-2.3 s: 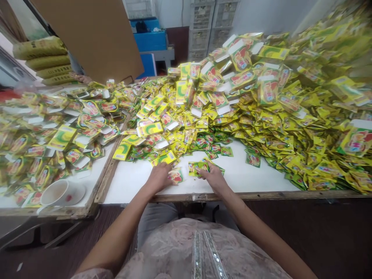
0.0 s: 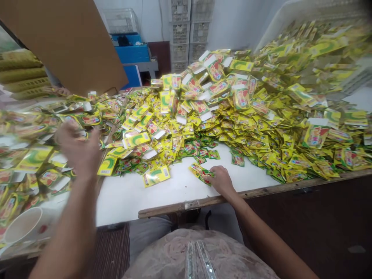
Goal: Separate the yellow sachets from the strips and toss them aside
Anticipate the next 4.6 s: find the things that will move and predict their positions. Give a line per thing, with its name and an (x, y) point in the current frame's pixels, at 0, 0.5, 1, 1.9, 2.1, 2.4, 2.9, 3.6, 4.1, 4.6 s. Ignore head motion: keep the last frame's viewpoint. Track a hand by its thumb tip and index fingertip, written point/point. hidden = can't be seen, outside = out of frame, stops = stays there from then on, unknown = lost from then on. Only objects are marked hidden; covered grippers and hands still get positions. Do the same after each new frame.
small yellow-green carton: (156, 175) (156, 175) (156, 175) (160, 168) (177, 178) (176, 180) (177, 182) (175, 191) (173, 199) (174, 199)
bunch of yellow and green sachets: (202, 174) (207, 174) (192, 179) (188, 170) (193, 172) (191, 175) (192, 167) (182, 174) (183, 182) hidden
left hand: (103, 131)/(85, 125) (199, 170)/(195, 164) (188, 175)/(186, 175) (167, 179)/(162, 160) (166, 183)/(161, 166) (181, 181)/(169, 180) (181, 179)/(178, 175) (181, 180)/(182, 174) (180, 182)/(182, 180) (180, 182)/(181, 180)
right hand: (206, 174)/(209, 172) (208, 174)/(208, 171) (188, 179)/(193, 171) (189, 171)/(192, 166) (190, 172)/(193, 169) (189, 176)/(189, 171) (195, 166)/(195, 161) (183, 171)/(187, 171) (176, 186)/(176, 183) (178, 186)/(181, 180)

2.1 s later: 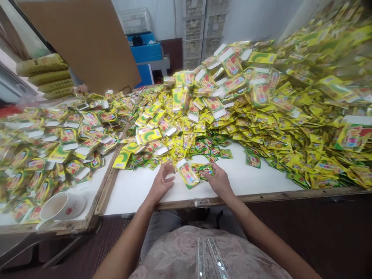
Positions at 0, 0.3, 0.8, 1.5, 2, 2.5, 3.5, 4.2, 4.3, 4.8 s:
small yellow-green carton: (188, 174) (186, 176) (186, 178) (186, 187) (184, 194) (185, 194) (105, 125) hidden hidden hidden
bunch of yellow and green sachets: (203, 170) (201, 173) (203, 164) (193, 171) (193, 179) hidden hidden hidden hidden hidden
bunch of yellow sachets: hidden hidden hidden hidden hidden hidden (187, 144) (200, 157) (202, 161) (198, 173)
left hand: (176, 179)/(171, 163) (190, 178)/(178, 177) (192, 176)/(188, 172) (191, 177)/(192, 171) (190, 179)/(192, 177) (190, 178)/(192, 177) (112, 124)/(108, 125) (163, 161)/(160, 164) (158, 160)/(155, 159) (164, 175)/(161, 170)
right hand: (201, 170)/(203, 167) (199, 173)/(200, 169) (206, 164)/(206, 159) (194, 168)/(197, 168) (186, 183)/(186, 180) (188, 182)/(191, 177) (190, 149)/(182, 138) (201, 160)/(201, 158) (203, 163)/(202, 163) (198, 174)/(199, 167)

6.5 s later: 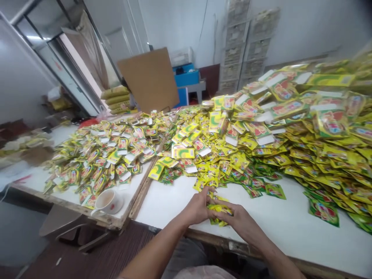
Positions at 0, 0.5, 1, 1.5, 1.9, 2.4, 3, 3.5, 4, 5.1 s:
small yellow-green carton: (167, 162) (166, 155) (206, 201) (217, 212) (213, 214) (211, 216) (209, 216) (204, 218) (189, 188) hidden
bunch of yellow sachets: (218, 210) (216, 207) (221, 181) (225, 193) (219, 197) (217, 201) (212, 198) hidden hidden hidden
left hand: (222, 220)/(217, 195) (169, 164)/(173, 158) (204, 195)/(204, 191) (218, 204)/(217, 200) (214, 206)/(213, 203) (212, 207)/(211, 203) (210, 207)/(208, 203) (207, 207)/(206, 202) (191, 184)/(184, 178) (215, 210)/(226, 204)
right hand: (216, 211)/(211, 203) (216, 206)/(211, 201) (223, 184)/(222, 179) (223, 194)/(224, 188) (221, 199)/(222, 200) (216, 196)/(216, 194) (215, 201)/(214, 196) (208, 205)/(203, 194) (224, 187)/(224, 183) (256, 196)/(253, 194)

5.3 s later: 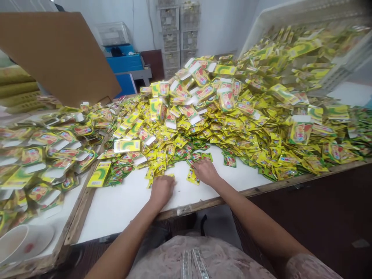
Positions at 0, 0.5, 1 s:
bunch of yellow and green sachets: (194, 175) (189, 176) (180, 180)
left hand: (173, 182)/(173, 181) (189, 181)/(184, 179) (181, 182)/(178, 180)
right hand: (196, 170)/(193, 171) (191, 170)/(186, 164) (180, 176)/(185, 172)

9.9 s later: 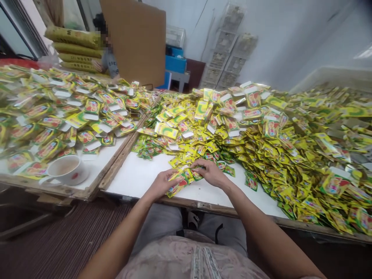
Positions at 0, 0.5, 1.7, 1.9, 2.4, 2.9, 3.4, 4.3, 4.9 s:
small yellow-green carton: (166, 130) (166, 130) (166, 130) (166, 130) (166, 130) (166, 130) (166, 130) (167, 130) (166, 143)
bunch of yellow and green sachets: hidden hidden hidden hidden (211, 170) (203, 171) (193, 164) (200, 160) (207, 158)
left hand: (182, 179)/(183, 175) (187, 176)/(186, 171) (151, 132)/(140, 124) (186, 179)/(190, 172) (195, 181)/(194, 176) (190, 176)/(194, 171) (195, 165)/(190, 163) (167, 141)/(177, 139) (182, 160)/(179, 147)
right hand: (194, 169)/(190, 169) (189, 166)/(189, 163) (216, 166)/(212, 163) (221, 172)/(217, 167) (213, 168)/(211, 165) (203, 168)/(204, 164) (195, 160)/(197, 157) (200, 157)/(199, 158) (206, 154)/(205, 153)

